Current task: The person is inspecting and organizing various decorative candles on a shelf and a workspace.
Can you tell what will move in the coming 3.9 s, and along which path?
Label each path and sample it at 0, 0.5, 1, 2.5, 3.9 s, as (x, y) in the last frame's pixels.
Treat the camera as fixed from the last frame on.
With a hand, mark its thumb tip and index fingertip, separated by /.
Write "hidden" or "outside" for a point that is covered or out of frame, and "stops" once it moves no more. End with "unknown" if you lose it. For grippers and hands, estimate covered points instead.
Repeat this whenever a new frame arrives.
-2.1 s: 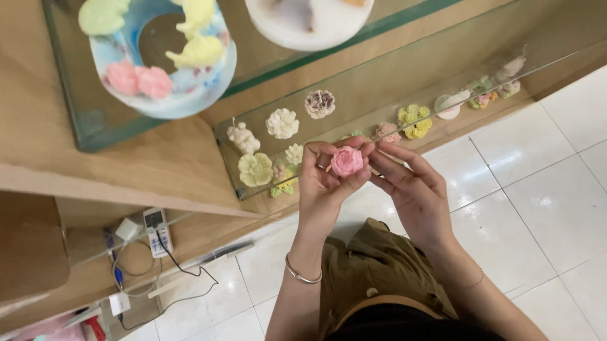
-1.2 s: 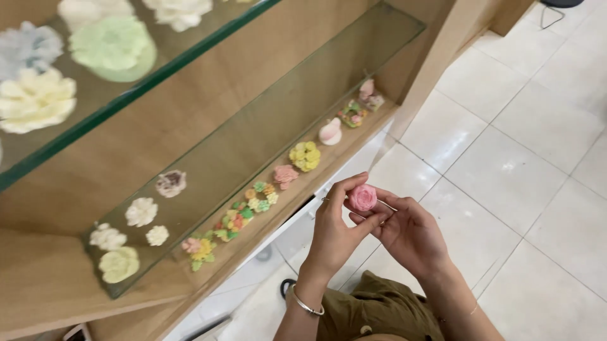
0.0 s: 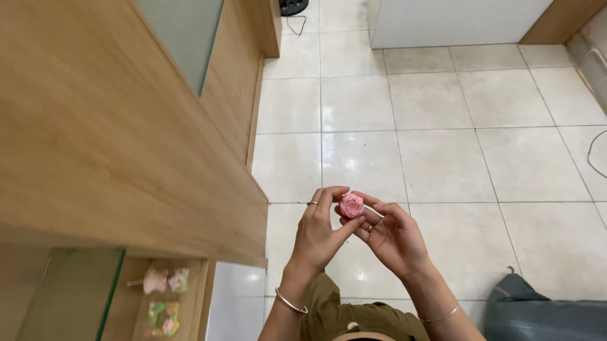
pink rose candle: (351, 205) (353, 89) outside outside outside
left hand: (363, 220)/(345, 190) (356, 98)/(344, 77) outside outside outside
right hand: (380, 204)/(352, 196) (376, 89)/(358, 85) outside outside outside

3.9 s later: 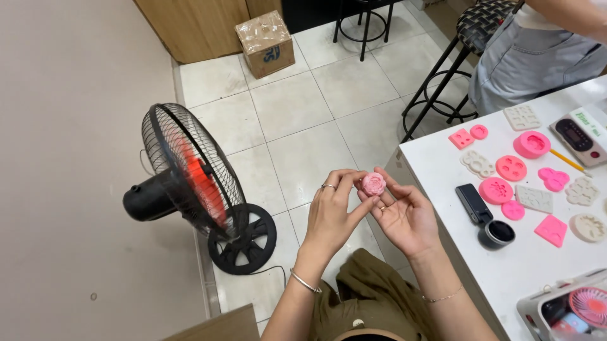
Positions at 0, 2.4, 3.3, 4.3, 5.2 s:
pink rose candle: (373, 184) outside outside outside outside
left hand: (374, 200)/(362, 174) outside outside outside outside
right hand: (397, 186)/(376, 169) outside outside outside outside

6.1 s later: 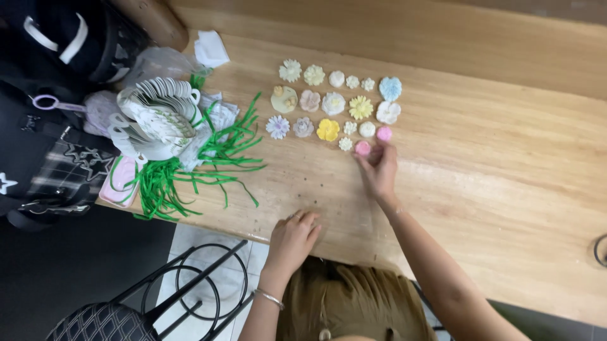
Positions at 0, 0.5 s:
left hand: (319, 228)/(315, 218) (310, 214)/(307, 205)
right hand: (356, 154)/(376, 141) (366, 167)/(377, 156)

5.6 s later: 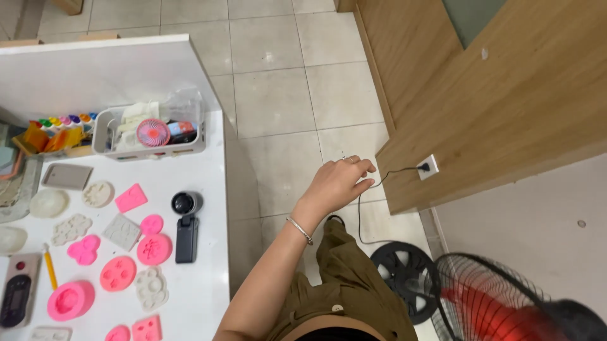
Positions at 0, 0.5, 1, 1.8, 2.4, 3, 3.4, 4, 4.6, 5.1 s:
left hand: (370, 180)/(368, 173) (377, 55)/(372, 53) outside outside outside outside outside outside outside outside

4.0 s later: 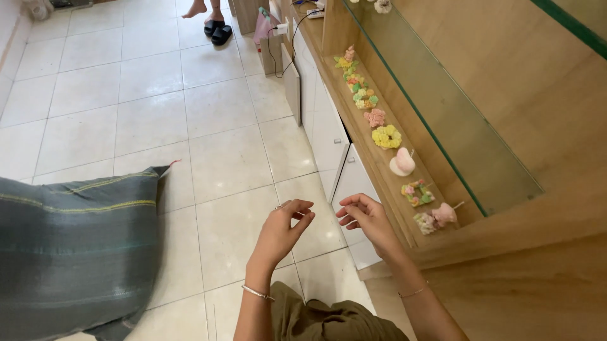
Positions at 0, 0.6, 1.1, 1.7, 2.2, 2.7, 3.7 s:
white and purple flower candle: (383, 6) (383, 6) (383, 6) (383, 6) (383, 6) (391, 12) outside
left hand: (312, 214)/(310, 207) (288, 91)/(289, 89) (300, 33)/(304, 30) outside (382, 3)/outside (380, 18)/(397, 5) outside
right hand: (348, 206)/(342, 205) (321, 109)/(317, 110) (331, 74)/(329, 75) (350, 32)/(348, 29) (354, 36)/(351, 33) (352, 32)/(351, 28) outside

